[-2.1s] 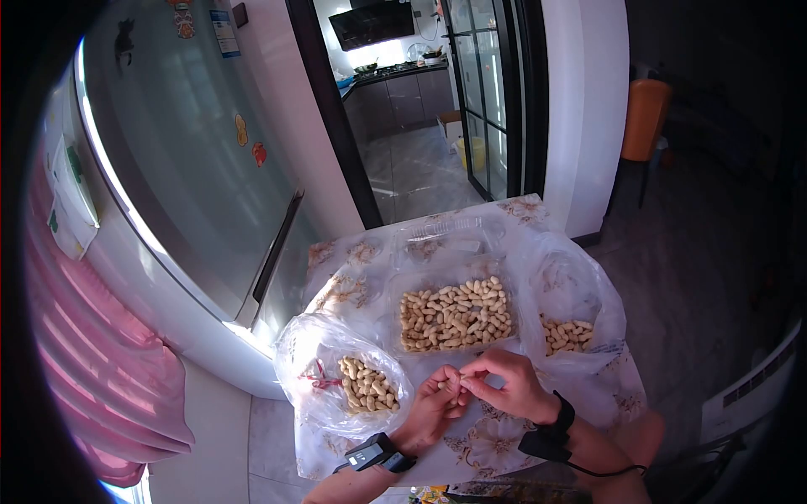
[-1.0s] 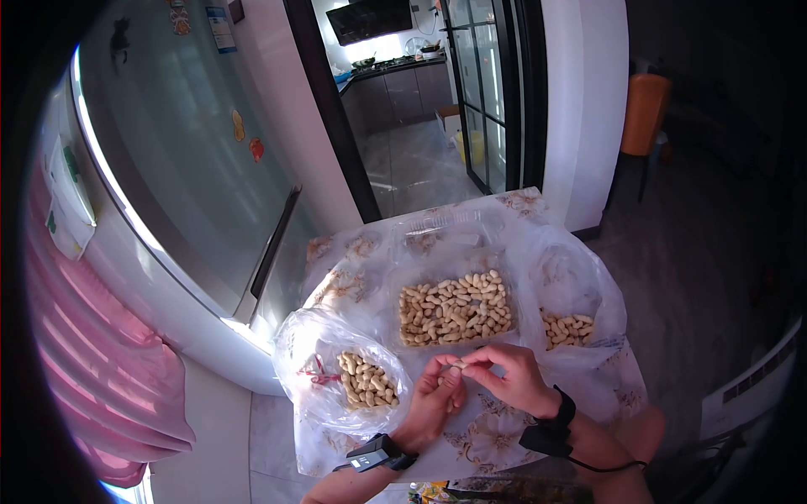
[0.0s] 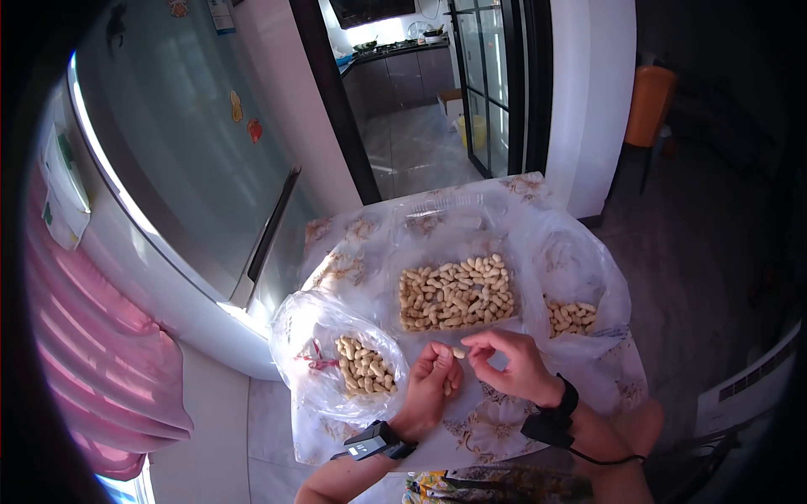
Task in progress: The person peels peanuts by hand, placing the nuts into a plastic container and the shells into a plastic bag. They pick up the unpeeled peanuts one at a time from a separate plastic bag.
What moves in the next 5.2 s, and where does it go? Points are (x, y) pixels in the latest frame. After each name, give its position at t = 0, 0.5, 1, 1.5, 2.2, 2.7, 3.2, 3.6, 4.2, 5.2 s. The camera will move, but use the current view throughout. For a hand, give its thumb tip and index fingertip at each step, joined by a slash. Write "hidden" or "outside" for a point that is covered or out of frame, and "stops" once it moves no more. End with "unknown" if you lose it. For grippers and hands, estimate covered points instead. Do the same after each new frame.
peanut in shell: (458, 353) (466, 344) (474, 344) (475, 338) (468, 351) (469, 346) (459, 350) hidden hidden hidden
handful of peanuts: (448, 386) (449, 386) (450, 386) (451, 387) (451, 387) (454, 383) (473, 389) (465, 382) (452, 371) (457, 374)
left hand: (444, 348)/(456, 356) (442, 347)/(459, 359) (443, 347)/(460, 360) (444, 347)/(459, 359) (453, 353)/(461, 354) (458, 355)/(467, 357) (471, 367)/(480, 364) (461, 370)/(473, 364) (427, 340)/(462, 344) (449, 348)/(469, 347)
right hand: (475, 355)/(469, 344) (475, 350)/(471, 339) (481, 344)/(476, 338) (487, 335)/(479, 334) (474, 358)/(469, 346) (477, 351)/(474, 340) (462, 352)/(463, 340) (393, 370)/(388, 356) (468, 371)/(461, 359) (475, 364)/(469, 348)

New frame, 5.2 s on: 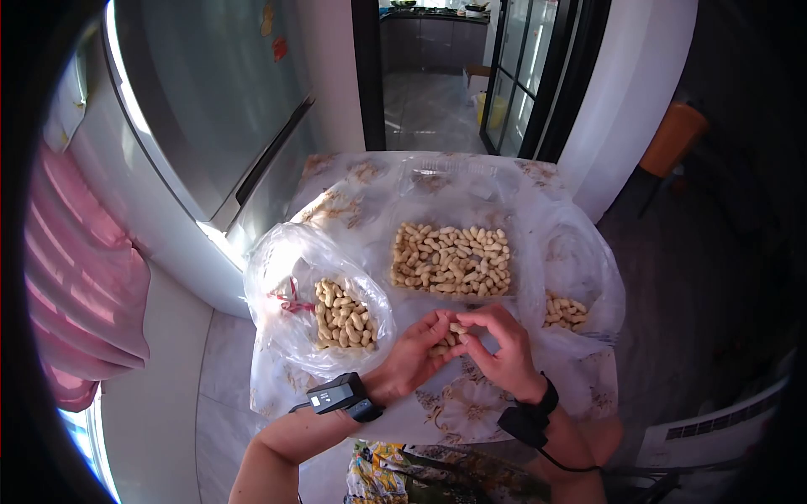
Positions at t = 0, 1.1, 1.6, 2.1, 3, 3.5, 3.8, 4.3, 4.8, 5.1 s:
peanut in shell: (458, 329) (460, 329) (458, 329) (462, 328) (543, 298) (573, 303) (570, 298) hidden hidden hidden
handful of peanuts: (443, 344) (431, 329) (432, 329) (431, 329) (436, 349) hidden hidden hidden hidden hidden
right hand: (466, 337)/(465, 318) (464, 338)/(468, 327) (463, 338)/(466, 327) (468, 335)/(470, 325) (547, 309)/(558, 300) (575, 306)/(583, 301) (572, 303)/(578, 295) (464, 322)/(464, 313) (459, 328)/(457, 312) (459, 330)/(458, 316)

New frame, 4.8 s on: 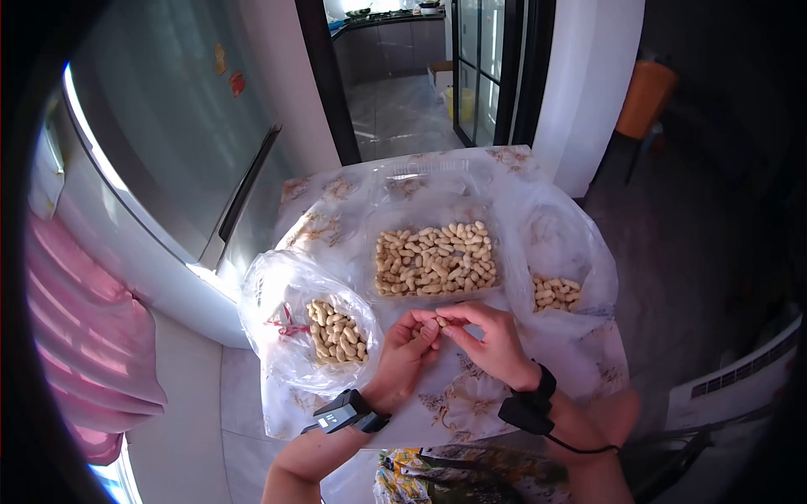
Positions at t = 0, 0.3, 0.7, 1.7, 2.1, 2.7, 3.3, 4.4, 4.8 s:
peanut in shell: (441, 321) (442, 323) (439, 318) (446, 319) (443, 321) (444, 320) (548, 278) hidden hidden
handful of peanuts: hidden hidden hidden (438, 330) (418, 331) (418, 331) (426, 334) (416, 336) (418, 336)
right hand: (447, 327)/(442, 312) (448, 328)/(443, 315) (450, 328)/(444, 315) (452, 325)/(455, 292) (450, 331)/(450, 297) (451, 329)/(446, 308) (556, 286)/(560, 275) (447, 336)/(450, 325) (452, 335)/(453, 322)

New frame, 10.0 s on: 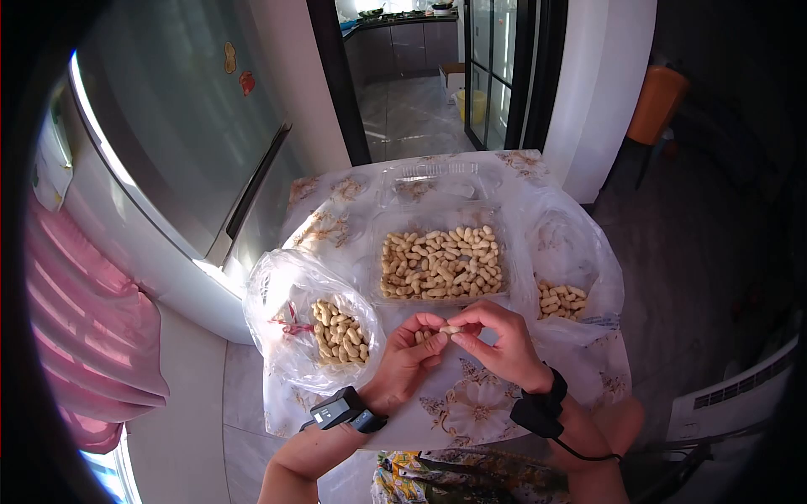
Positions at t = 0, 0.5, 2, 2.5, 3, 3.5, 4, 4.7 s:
peanut in shell: (450, 329) (451, 329) (452, 329) (453, 329) (452, 329) (541, 284) hidden hidden
left hand: (443, 333)/(441, 323) (441, 331)/(441, 324) (440, 331)/(442, 326) (440, 331)/(442, 325) (439, 331)/(442, 325) (436, 341)/(439, 323) (417, 316)/(448, 322) (423, 317)/(456, 319)

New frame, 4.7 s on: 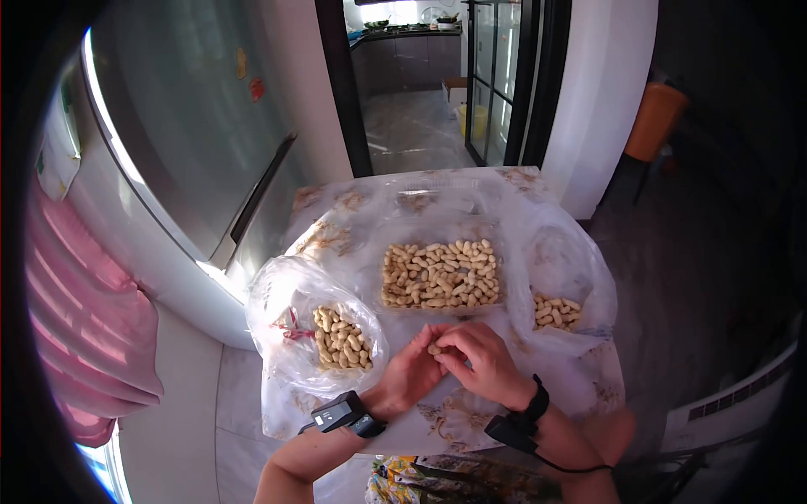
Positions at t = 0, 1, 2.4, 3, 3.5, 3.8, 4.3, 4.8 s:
peanut in shell: (434, 349) (449, 340) (450, 335) (452, 334) (550, 288) hidden hidden hidden
peanut in shell: hidden hidden hidden hidden (437, 341) (433, 342) (445, 342) (453, 335)
left hand: (423, 325)/(455, 328) (431, 333)/(443, 339) (434, 338)/(435, 330) (435, 342)/(438, 330) (438, 338)/(449, 329) (433, 334)/(447, 332) (432, 333)/(447, 345) (439, 337)/(449, 335)
right hand: (442, 358)/(444, 348) (448, 347)/(452, 337) (453, 342)/(457, 328) (455, 340)/(458, 327) (551, 299)/(557, 291) (542, 306)/(553, 294) (449, 347)/(450, 334) (455, 340)/(459, 328)

